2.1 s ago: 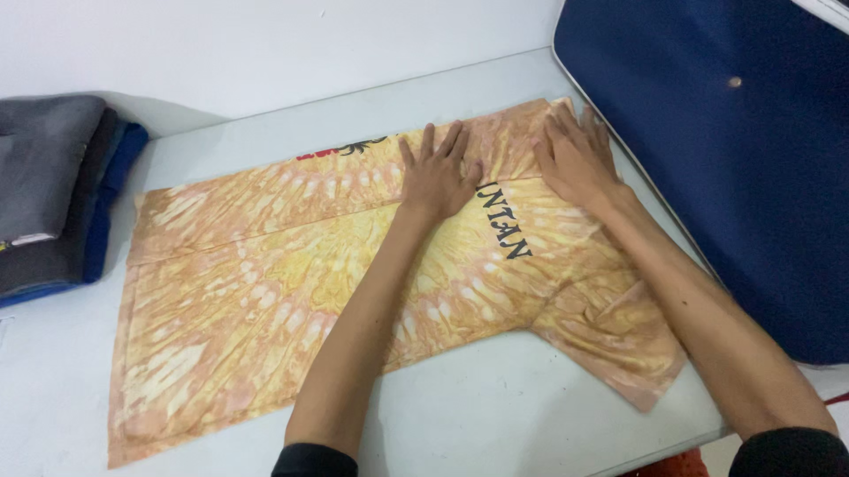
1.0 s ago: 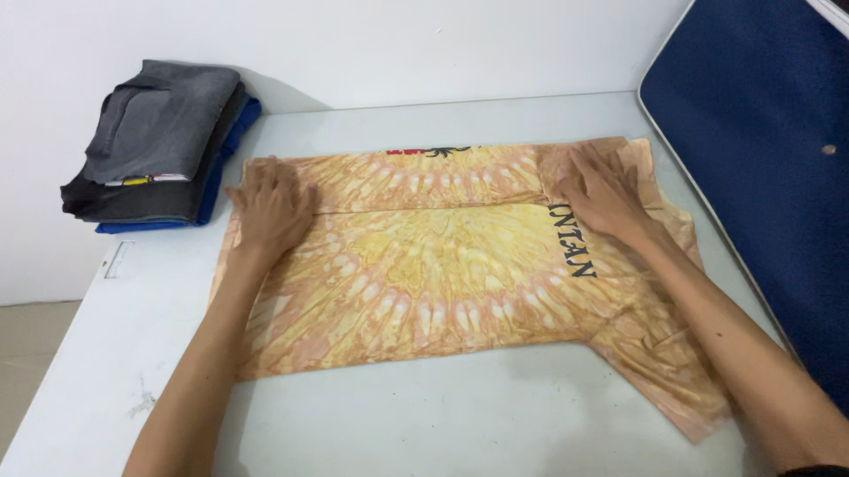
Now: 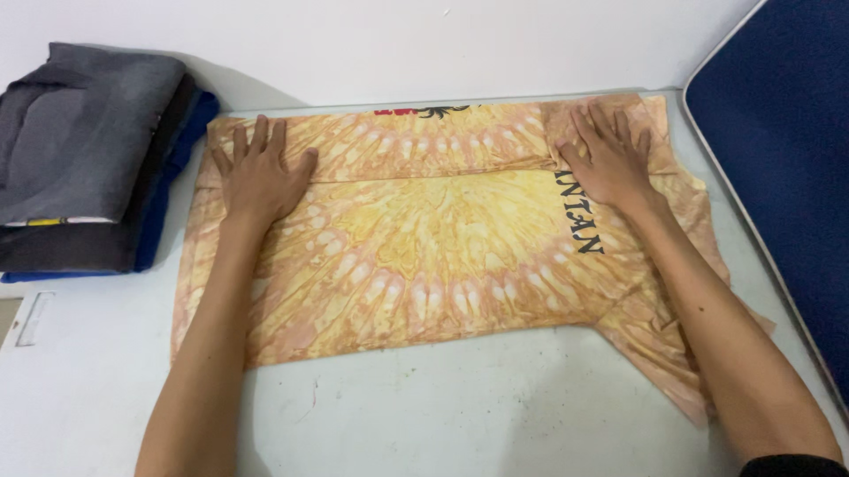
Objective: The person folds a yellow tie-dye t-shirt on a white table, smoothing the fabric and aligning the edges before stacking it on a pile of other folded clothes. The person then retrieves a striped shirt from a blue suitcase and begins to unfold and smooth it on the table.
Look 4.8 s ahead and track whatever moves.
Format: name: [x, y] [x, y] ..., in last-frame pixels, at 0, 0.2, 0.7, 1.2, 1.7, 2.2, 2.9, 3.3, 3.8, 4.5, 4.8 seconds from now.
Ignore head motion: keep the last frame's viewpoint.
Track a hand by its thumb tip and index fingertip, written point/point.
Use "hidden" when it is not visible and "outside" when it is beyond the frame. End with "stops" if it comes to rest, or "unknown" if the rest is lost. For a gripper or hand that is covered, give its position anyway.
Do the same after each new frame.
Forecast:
yellow tie-dye t-shirt: [444, 223] [443, 224] [435, 203] [457, 222] [469, 240] [464, 237] [463, 239] [453, 235] [455, 228] [464, 222] [465, 231]
left hand: [312, 154]/[276, 121] [307, 150]/[278, 126] [405, 190]/[395, 152] [619, 283]/[623, 265] [716, 409]/[716, 392] [727, 431]/[756, 378] [681, 229]/[693, 199] [669, 227]/[660, 179] [666, 229]/[659, 180] [386, 245]/[374, 206] [299, 262]/[276, 223]
right hand: [559, 145]/[577, 108] [561, 147]/[584, 111] [562, 188]/[562, 156] [688, 209]/[675, 185] [694, 218]/[675, 194] [706, 206]/[686, 187] [713, 220]/[725, 203] [721, 229]/[716, 216] [686, 231]/[682, 198] [677, 235]/[688, 198] [593, 246]/[593, 208]

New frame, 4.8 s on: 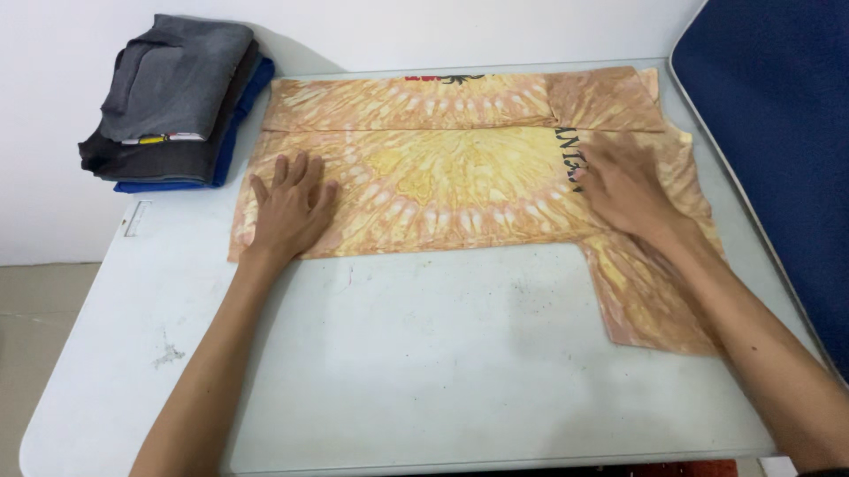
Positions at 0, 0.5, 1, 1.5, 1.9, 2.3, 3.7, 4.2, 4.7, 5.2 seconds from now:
left hand: [333, 188]/[315, 160] [324, 191]/[302, 159] [449, 261]/[454, 216] [438, 251]/[442, 214] [327, 223]/[349, 184] [244, 189]/[271, 163] [254, 163]/[249, 159] [234, 171]/[259, 172] [224, 165]/[244, 153] [247, 177]/[256, 166]
right hand: [583, 178]/[585, 150] [617, 175]/[638, 143] [508, 252]/[512, 238] [514, 233]/[514, 224] [515, 234]/[515, 225] [511, 237]/[513, 231] [651, 234]/[649, 223] [651, 246]/[655, 242] [664, 201]/[660, 196] [658, 216]/[665, 202]

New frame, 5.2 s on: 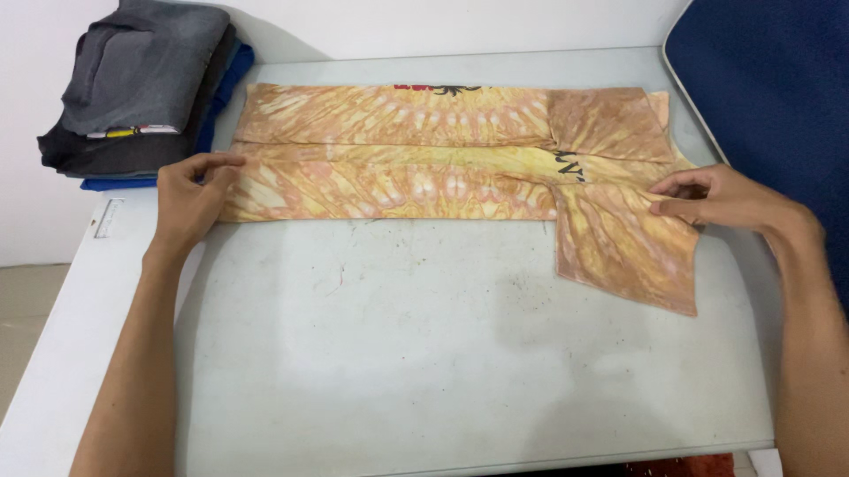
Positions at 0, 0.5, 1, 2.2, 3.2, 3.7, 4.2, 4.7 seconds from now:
yellow tie-dye t-shirt: [460, 156] [462, 159] [460, 159] [465, 172] stops
left hand: [231, 172]/[240, 160] [210, 162]/[221, 152] [227, 176]/[232, 157] [237, 200]/[226, 184] [227, 167]/[223, 159] [215, 175]/[235, 172] [241, 173]/[247, 164] [228, 171]/[241, 165]
right hand: [651, 212]/[657, 198] [690, 156]/[685, 147] [673, 168]/[674, 152] [584, 214]/[582, 167] [676, 158]/[673, 156] [680, 158]/[676, 154] [526, 168]/[521, 161] [470, 154]/[481, 158]

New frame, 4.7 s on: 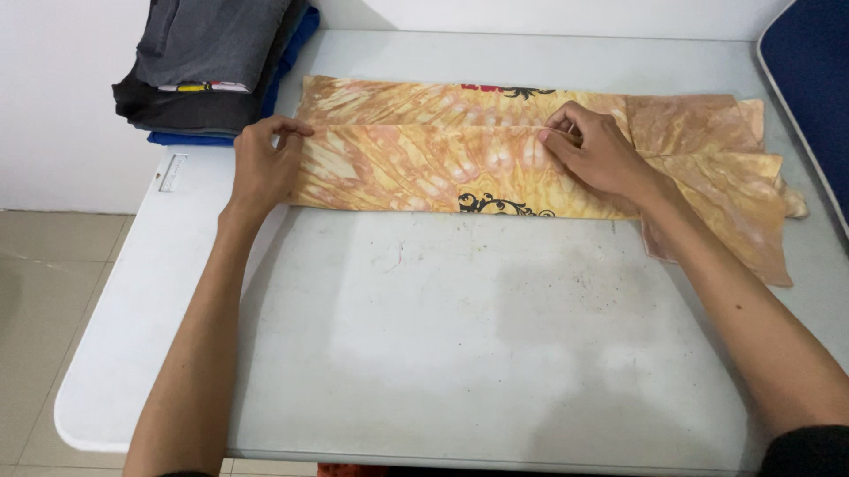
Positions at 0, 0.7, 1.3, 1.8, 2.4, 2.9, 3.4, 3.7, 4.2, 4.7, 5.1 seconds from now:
yellow tie-dye t-shirt: [535, 151] [534, 153] [535, 153] [536, 153] [532, 157] [531, 153] [537, 150] [534, 165] [536, 179] stops
left hand: [294, 134]/[306, 130] [307, 129]/[299, 125] [378, 179]/[349, 139] [413, 187]/[389, 141] [377, 175]/[357, 135] [443, 157]/[429, 123] [466, 140]/[456, 106] [465, 156]/[457, 119] [559, 184]/[560, 160] [700, 282]/[685, 248] [672, 283]/[669, 265]
right hand: [540, 138]/[549, 143] [515, 159]/[506, 141] [465, 190]/[456, 151] [465, 191]/[458, 150] [542, 212]/[544, 161] [728, 163]/[741, 128] [721, 178]/[739, 144] [723, 198]/[742, 160] [730, 205]/[743, 172] [754, 187]/[751, 174] [755, 190]/[756, 175]

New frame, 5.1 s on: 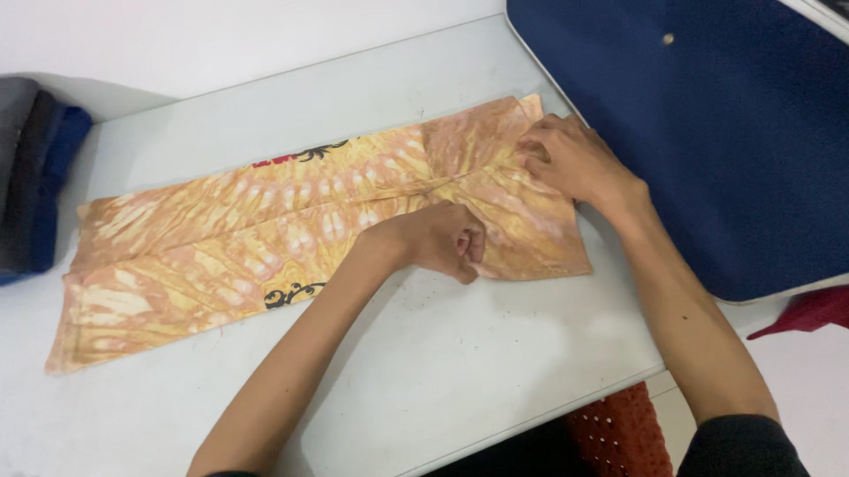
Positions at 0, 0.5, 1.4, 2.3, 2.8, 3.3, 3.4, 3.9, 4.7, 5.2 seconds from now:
left hand: [469, 281]/[468, 261] [446, 171]/[442, 169] [427, 169]/[403, 148] [420, 188]/[428, 142] [420, 149]/[424, 127] [423, 140]/[414, 104] [426, 142]/[413, 103] [449, 160]/[439, 138] [470, 178]/[441, 147] [495, 217]/[442, 134]
right hand: [524, 163]/[525, 147] [499, 188]/[494, 157] [517, 142]/[521, 115] [503, 124]/[496, 112] [510, 82]/[500, 82] [516, 94]/[500, 63] [522, 90]/[513, 57] [567, 170]/[582, 176] [575, 145]/[593, 158] [517, 166]/[530, 125]

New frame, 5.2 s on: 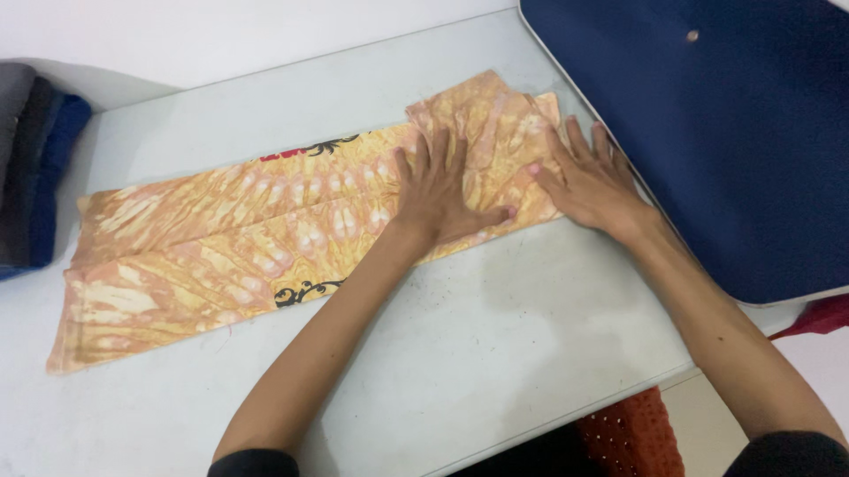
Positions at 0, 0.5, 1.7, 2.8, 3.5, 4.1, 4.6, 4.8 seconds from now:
left hand: [511, 222]/[458, 135] [513, 225]/[458, 138] [469, 182]/[444, 134] [473, 183]/[432, 134] [191, 213]/[158, 188] [464, 179]/[442, 144] [463, 188]/[440, 149] [461, 188]/[439, 150]
right hand: [534, 170]/[548, 128] [528, 171]/[529, 132] [471, 150]/[466, 115] [496, 139]/[500, 104] [477, 164]/[479, 129] [472, 173]/[469, 142] [581, 179]/[608, 189] [586, 157]/[602, 169]

